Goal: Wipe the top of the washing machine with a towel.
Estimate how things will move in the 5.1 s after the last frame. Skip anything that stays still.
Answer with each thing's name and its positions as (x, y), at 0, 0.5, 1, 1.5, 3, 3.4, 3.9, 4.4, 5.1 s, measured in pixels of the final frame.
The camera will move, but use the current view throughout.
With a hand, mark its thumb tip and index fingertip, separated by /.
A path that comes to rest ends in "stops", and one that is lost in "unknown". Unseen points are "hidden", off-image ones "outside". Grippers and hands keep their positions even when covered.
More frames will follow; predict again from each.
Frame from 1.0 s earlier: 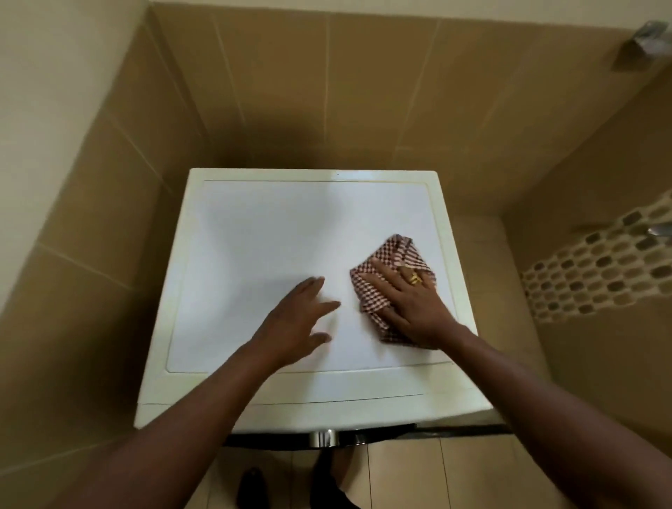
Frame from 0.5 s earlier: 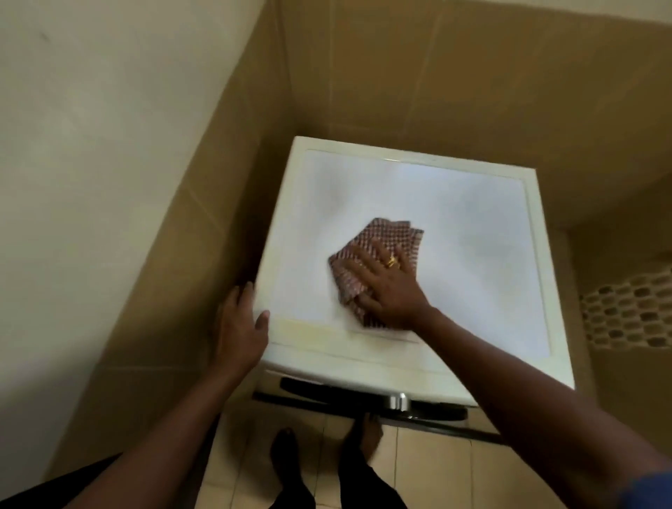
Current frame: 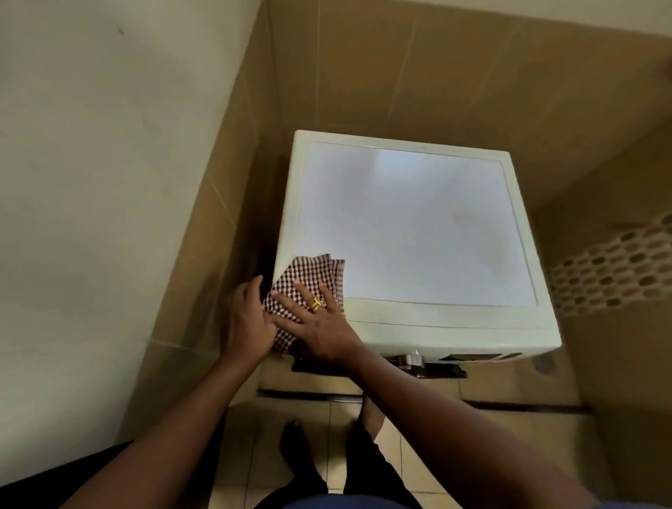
red and white checkered towel: (307, 294) (419, 332) (525, 346) (562, 375) outside (539, 412) (552, 312) outside outside
left hand: (263, 312)/(258, 279) (342, 341)/(359, 305) (416, 365)/(433, 331) (586, 367)/(538, 337) (661, 459)/(612, 418) (529, 380)/(516, 348) (522, 284)/(495, 188) outside unknown
right hand: (293, 348)/(274, 310) (404, 362)/(389, 322) (529, 358)/(519, 320) (565, 369)/(561, 358) outside (632, 382)/(588, 362) outside outside unknown

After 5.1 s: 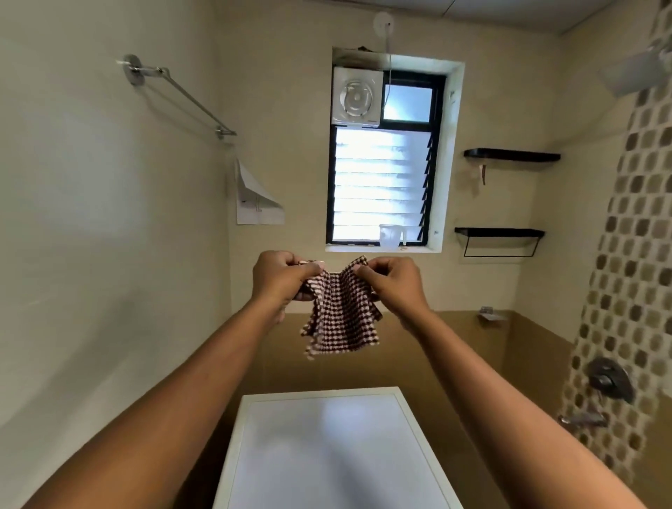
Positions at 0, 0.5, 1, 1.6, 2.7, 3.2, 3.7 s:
red and white checkered towel: (340, 305) (338, 270) (353, 374) (493, 477) (532, 314) (511, 249) (486, 223)
left hand: (321, 267)/(310, 274) (314, 227)/(318, 220) (335, 355)/(330, 335) (431, 442)/(444, 475) (517, 301)/(515, 303) (501, 250)/(494, 246) (474, 219)/(478, 218)
right hand: (359, 267)/(357, 276) (345, 246)/(341, 236) (381, 327)/(349, 367) (504, 475)/(504, 459) (552, 317)/(550, 308) (520, 249)/(524, 245) (494, 221)/(493, 217)

